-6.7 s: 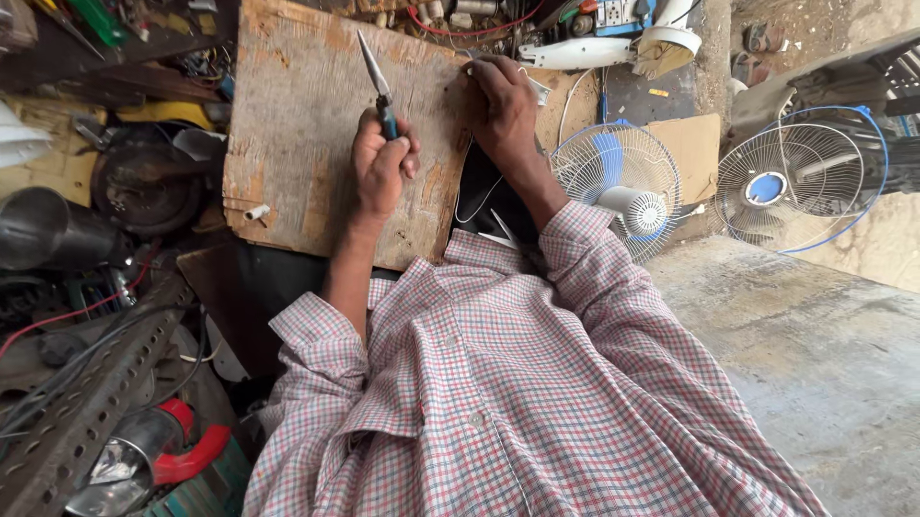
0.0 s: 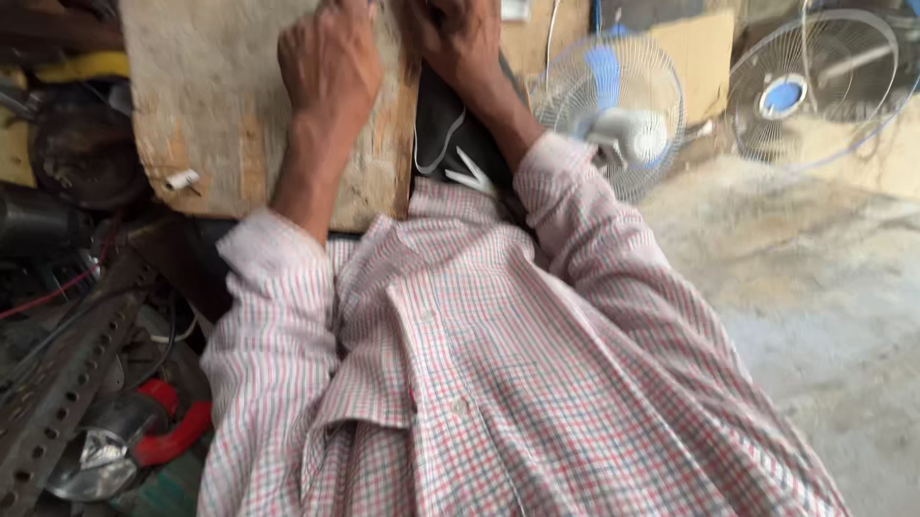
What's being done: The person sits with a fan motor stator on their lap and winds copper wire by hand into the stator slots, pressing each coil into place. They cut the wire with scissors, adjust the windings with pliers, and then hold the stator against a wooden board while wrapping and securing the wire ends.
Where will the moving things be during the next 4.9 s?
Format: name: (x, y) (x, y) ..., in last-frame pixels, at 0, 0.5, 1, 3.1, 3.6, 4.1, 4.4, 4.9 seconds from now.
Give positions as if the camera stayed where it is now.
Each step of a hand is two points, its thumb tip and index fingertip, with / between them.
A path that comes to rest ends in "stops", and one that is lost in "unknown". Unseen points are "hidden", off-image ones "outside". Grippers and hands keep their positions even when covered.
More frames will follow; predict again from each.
blue-handled needle-nose pliers: hidden (309, 46) (334, 61) (354, 61) (349, 66) (350, 57) (349, 60) outside
left hand: (365, 15)/(356, 8) (322, 79)/(317, 88) (347, 91)/(333, 96) (358, 84)/(350, 92) (359, 87)/(349, 95) (358, 81)/(350, 90) (355, 86)/(344, 92) (313, 23)/(294, 25)

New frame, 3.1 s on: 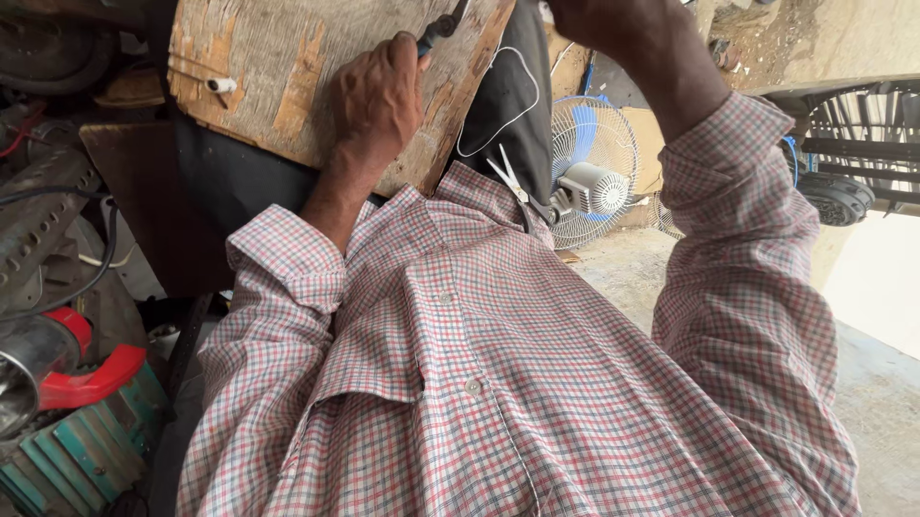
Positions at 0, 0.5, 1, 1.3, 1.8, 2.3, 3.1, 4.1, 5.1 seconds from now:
square plywood board: (328, 50) (328, 50) (328, 50) (328, 50) (328, 50) (346, 28) (345, 28) (328, 94) (332, 91)
blue-handled needle-nose pliers: (444, 27) (443, 29) (445, 21) (446, 23) outside outside outside stops
small white plastic spool: hidden hidden outside outside (509, 93) stops
left hand: (422, 53)/(409, 58) (427, 55)/(412, 59) (426, 50)/(413, 55) (423, 53)/(408, 55) outside outside (180, 93)/(133, 66) (149, 49)/(127, 24) outside

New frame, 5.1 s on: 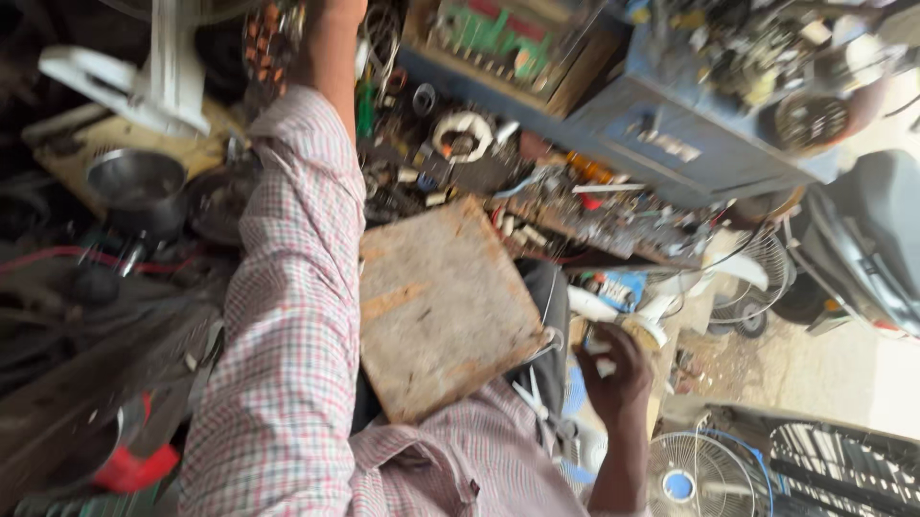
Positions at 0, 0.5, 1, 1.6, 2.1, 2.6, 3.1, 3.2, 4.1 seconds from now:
thin copper wire: hidden hidden hidden (599, 402) (627, 408) (637, 442) (620, 433) (631, 445) (590, 414)
left hand: outside/(357, 1) (486, 145)/(503, 151) outside (592, 397)/(588, 388) (513, 334)/(507, 323) (630, 449)/(646, 430) (613, 440)/(619, 424) (617, 450)/(628, 439) (596, 414)/(593, 408)
right hand: (578, 346)/(600, 322) (469, 268)/(522, 201) (798, 321)/(796, 312) (603, 419)/(607, 404) (739, 483)/(748, 481) (644, 451)/(643, 447) (626, 436)/(626, 435) (669, 473)/(656, 431) (577, 424)/(578, 405)

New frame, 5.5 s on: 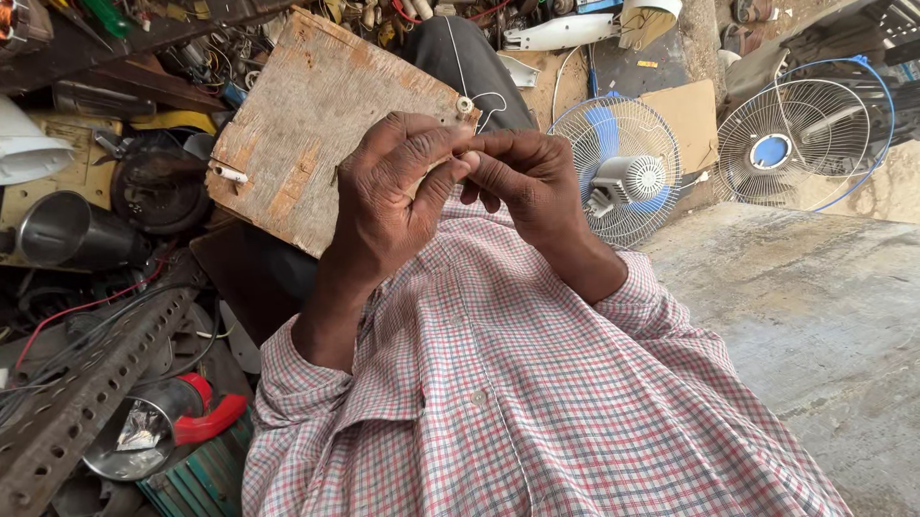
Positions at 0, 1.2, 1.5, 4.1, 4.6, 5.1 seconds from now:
square plywood board: (331, 141) (331, 141) (331, 141) (331, 141) (318, 134) (285, 136)
thin copper wire: (464, 149) (463, 173) (460, 169) hidden hidden hidden
left hand: (471, 167)/(466, 129) (459, 166)/(446, 170) (457, 163)/(443, 163) (56, 141)/(86, 130) (120, 135)/(133, 135) (55, 148)/(85, 147)
right hand: (475, 161)/(463, 150) (474, 182)/(466, 174) (458, 180)/(469, 155) (309, 29)/(330, 26) outside (246, 121)/(226, 99)

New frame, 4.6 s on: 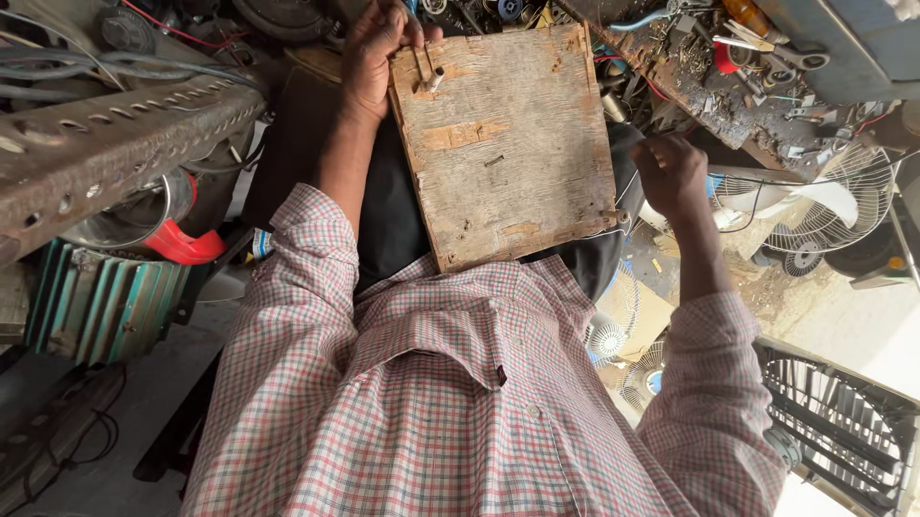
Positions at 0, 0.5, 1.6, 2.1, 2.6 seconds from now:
square plywood board: (503, 144) (507, 137) (423, 206) (439, 208) (456, 207)
left hand: (402, 7)/(407, 15) outside/(401, 8) (299, 185)/(307, 194) (343, 177)/(349, 173) (472, 138)/(442, 152)
right hand: (637, 148)/(639, 149) (494, 100)/(502, 78) unknown

